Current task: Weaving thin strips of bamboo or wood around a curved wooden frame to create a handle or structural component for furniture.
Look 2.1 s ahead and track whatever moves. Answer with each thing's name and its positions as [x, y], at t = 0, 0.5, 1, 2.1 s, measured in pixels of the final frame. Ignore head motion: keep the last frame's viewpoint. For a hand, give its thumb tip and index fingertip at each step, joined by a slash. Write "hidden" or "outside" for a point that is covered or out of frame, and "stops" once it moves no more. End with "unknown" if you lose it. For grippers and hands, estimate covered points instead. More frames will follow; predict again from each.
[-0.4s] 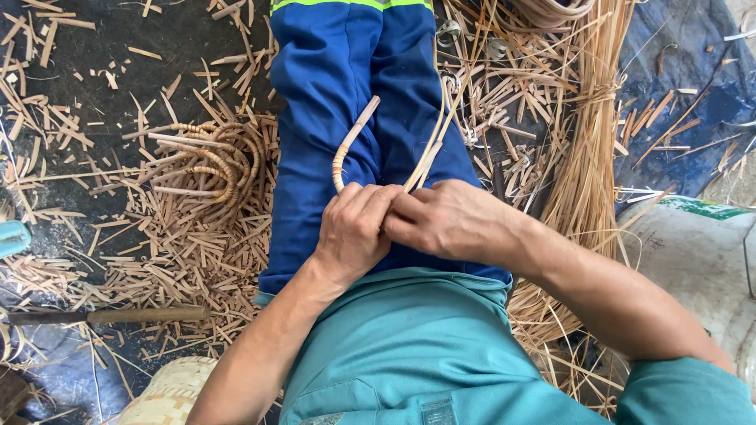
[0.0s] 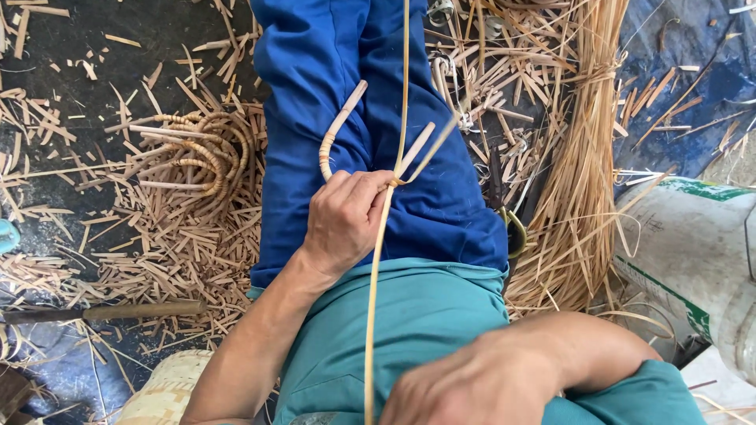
U-shaped wooden handle frame: [333, 181] [332, 177] [348, 166] [331, 169]
left hand: [391, 188]/[392, 177] [389, 187]/[393, 173] [401, 176]/[401, 161] [385, 181]/[386, 165]
right hand: [400, 357]/[376, 339] [370, 299]/[347, 270] [303, 406]/[304, 394] [333, 406]/[316, 381]

